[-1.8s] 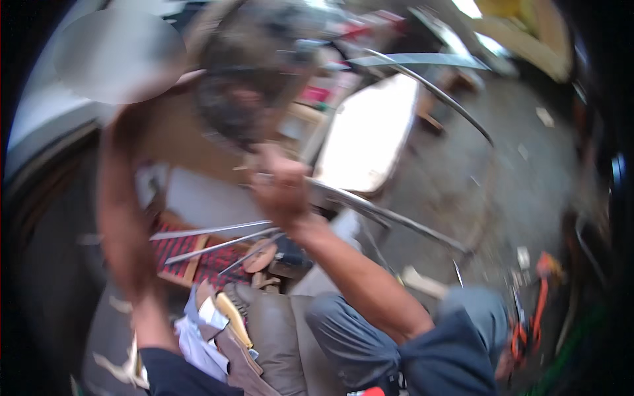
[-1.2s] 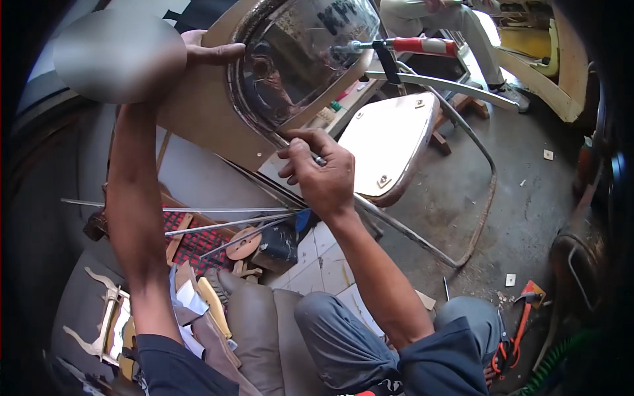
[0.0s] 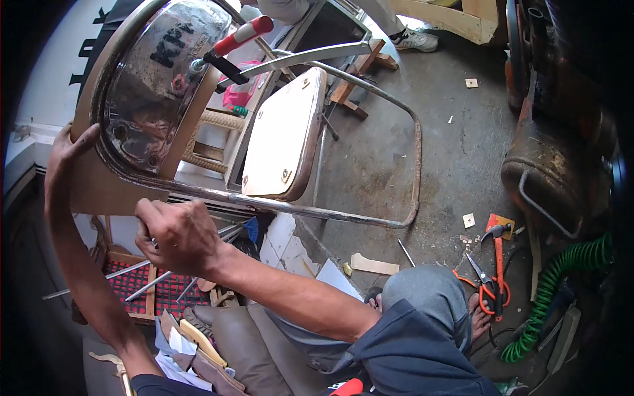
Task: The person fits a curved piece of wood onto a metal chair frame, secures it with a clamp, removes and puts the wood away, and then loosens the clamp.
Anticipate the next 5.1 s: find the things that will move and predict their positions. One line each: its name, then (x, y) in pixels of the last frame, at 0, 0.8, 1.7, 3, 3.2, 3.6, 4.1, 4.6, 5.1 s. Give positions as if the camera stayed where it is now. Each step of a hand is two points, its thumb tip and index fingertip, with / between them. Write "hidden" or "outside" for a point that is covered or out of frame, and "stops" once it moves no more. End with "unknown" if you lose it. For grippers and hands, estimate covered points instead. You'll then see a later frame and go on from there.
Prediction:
metal folding chair with plywood seat: (272, 134) (250, 146) (299, 131) (280, 131) (269, 129) (262, 129) (250, 149) (249, 164) (253, 168)
long curved plywood sheet: (104, 183) (124, 148) hidden (152, 137) (140, 131) (128, 124) (140, 149) (136, 117) (105, 131)
red-handled bar clamp: (238, 54) (295, 30) (263, 9) (261, 31) (264, 35) (265, 38) (268, 91) (258, 174) (214, 228)
green pencil: hidden (154, 130) hidden (359, 250) (359, 256) (363, 255) (370, 251) (376, 248) (381, 245)
left hand: (97, 127)/(99, 120) (161, 198)/(159, 175) (190, 152)/(201, 134) (201, 156)/(206, 166) (204, 158)/(206, 170) (211, 166)/(212, 180) (210, 194)/(212, 195) (206, 221)/(203, 215) (188, 236)/(182, 219)
right hand: (146, 231)/(152, 222) (166, 160)/(169, 137) (152, 219)/(132, 189) (370, 284)/(363, 258) (371, 289)/(364, 261) (375, 281)/(373, 267) (385, 277)/(383, 257) (428, 237)/(430, 218) (387, 258)/(392, 242)

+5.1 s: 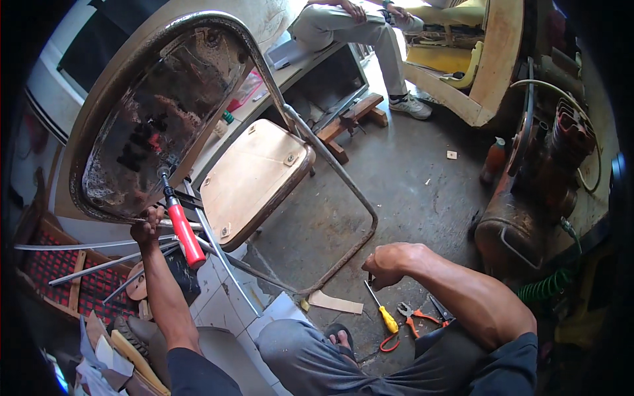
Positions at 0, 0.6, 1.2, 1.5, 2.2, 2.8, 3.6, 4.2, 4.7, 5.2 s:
metal folding chair with plywood seat: (243, 173) (254, 186) (252, 187) (251, 179) (263, 179) (263, 179) (242, 171) (246, 172) (233, 198) (303, 191)
long curved plywood sheet: (109, 59) (176, 120) (168, 130) hidden hidden hidden (259, 24) outside outside outside
red-handled bar clamp: (185, 226) (155, 214) (162, 217) (145, 218) (183, 245) (183, 245) (183, 245) (197, 259) (165, 274) (155, 278)
green pencil: (371, 276) (405, 258) (404, 270) (385, 302) hidden hidden hidden hidden hidden hidden
yellow-handled screwdriver: (383, 310) (383, 310) (383, 310) (376, 303) (481, 303) (476, 305) stops
small flat plywood scrap: (336, 303) (336, 303) (336, 303) (336, 303) (341, 312) (400, 320) (440, 309) (447, 304) stops
left hand: (146, 226)/(146, 204) (163, 208)/(161, 197) (164, 220)/(165, 208) (163, 222)/(163, 211) (341, 316)/(342, 305) (390, 310)/(391, 308) (228, 109)/(223, 94) (212, 152)/(216, 120) (182, 196)/(197, 151) (169, 199)/(191, 145)
right hand: (378, 288)/(379, 275) (410, 266)/(416, 256) (403, 279)/(405, 264) (383, 320)/(385, 303) (477, 324)/(490, 308) (402, 319)/(405, 316) (437, 327)/(440, 314) (323, 235)/(316, 193) (218, 145)/(217, 122) (216, 145)/(215, 122)

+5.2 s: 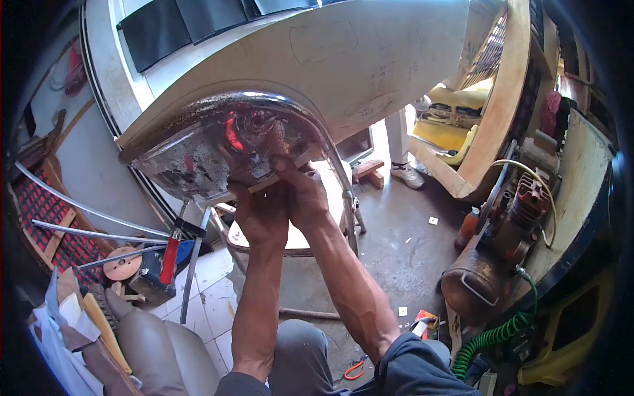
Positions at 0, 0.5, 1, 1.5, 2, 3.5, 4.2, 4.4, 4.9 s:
metal folding chair with plywood seat: (307, 223) (316, 202) (286, 221) (279, 223) (254, 214) stops
long curved plywood sheet: (322, 69) (332, 96) (318, 78) (304, 64) (309, 60) (163, 103) (161, 91) (161, 92) (165, 87)
left hand: (226, 189)/(247, 158) (224, 183)/(245, 154) (219, 185)/(244, 159) (216, 189)/(238, 149) (230, 189)/(240, 163) (280, 186)/(280, 169) (291, 180)/(284, 162) (287, 183)/(279, 164) (285, 184)/(278, 166)
right hand: (278, 164)/(274, 148) (278, 160)/(270, 151) (303, 153)/(297, 136) (305, 152)/(310, 135) (312, 170)/(309, 156) (273, 101)/(242, 62) (278, 91)/(249, 51) (281, 92)/(251, 53) (280, 87)/(251, 50)

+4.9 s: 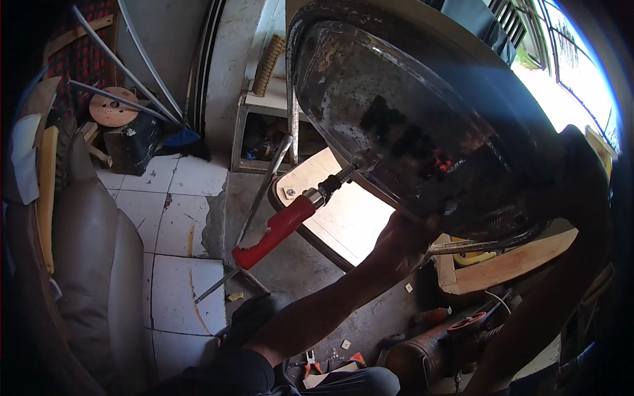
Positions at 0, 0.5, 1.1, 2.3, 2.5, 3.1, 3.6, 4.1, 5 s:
metal folding chair with plywood seat: (352, 203) (353, 206) (360, 209) (406, 226) (415, 226) (431, 159) (442, 111) (425, 125) (410, 139)
long curved plywood sheet: (426, 15) (449, 29) (464, 37) (495, 89) (501, 94) (426, 214) (496, 189) (489, 212) (470, 228)
left hand: (425, 223)/(429, 200) (417, 218)/(421, 200) (426, 219)/(429, 210) (403, 213)/(410, 179) (411, 216)/(421, 187) (384, 238)/(398, 229) (372, 329)/(356, 324) (466, 217)/(473, 196) (429, 256)/(415, 257)
right hand: (531, 192)/(534, 130) (523, 193)/(524, 131) (523, 199)/(522, 140) (513, 198)/(526, 153) (513, 195)/(527, 157) (522, 222)/(530, 207) (538, 241)/(525, 203) (509, 267)/(498, 246) (490, 256)/(483, 243)

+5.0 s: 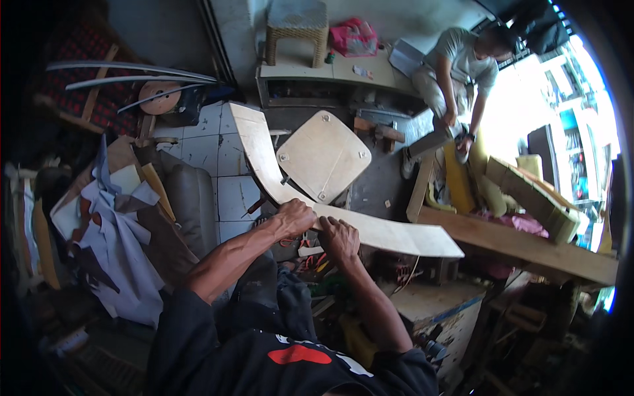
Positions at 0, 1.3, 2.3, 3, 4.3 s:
metal folding chair with plywood seat: (322, 163) (321, 167) (328, 168) (332, 171) (358, 170)
long curved plywood sheet: (332, 215) (325, 215) (328, 216) (327, 211) (397, 209)
left hand: (304, 220)/(303, 218) (293, 215)/(297, 213) (296, 217)/(300, 215) (298, 213)/(302, 210) (304, 174)/(316, 171)
right hand: (324, 231)/(326, 225) (340, 320)/(341, 318) (357, 284)/(369, 273) (323, 321)/(327, 320) (280, 267)/(285, 266)

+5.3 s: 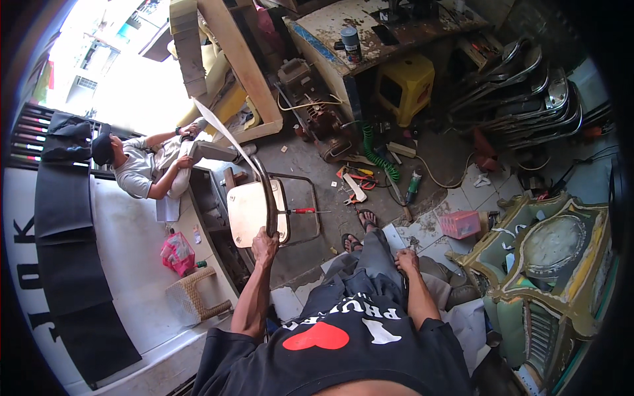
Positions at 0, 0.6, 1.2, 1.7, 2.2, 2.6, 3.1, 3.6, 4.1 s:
metal folding chair with plywood seat: (260, 213) (257, 206) (249, 200) (247, 199) (241, 208) (238, 214) (239, 222) stops
long curved plywood sheet: (255, 170) (253, 173) (254, 170) (258, 171) (268, 184) (270, 183) (271, 184) (276, 182) (276, 177)
red-handled bar clamp: (299, 211) (299, 211) hidden hidden (291, 207) (266, 211) (269, 214) (275, 212) (276, 211)
left hand: (277, 233)/(268, 232) (277, 237)/(268, 231) (281, 243)/(272, 237) (282, 242)/(273, 235) (285, 236)/(276, 228) (289, 231)/(280, 224) (293, 229)/(286, 224) (295, 224)/(293, 222) (296, 223)/(291, 220)
right hand: (398, 252)/(396, 253) (325, 190)/(334, 191) (257, 178)/(264, 181) (259, 173)/(267, 177) (262, 167)/(274, 168) (266, 162)/(281, 159) (275, 167)/(288, 161) (279, 164)/(294, 162) (283, 170)/(297, 167)

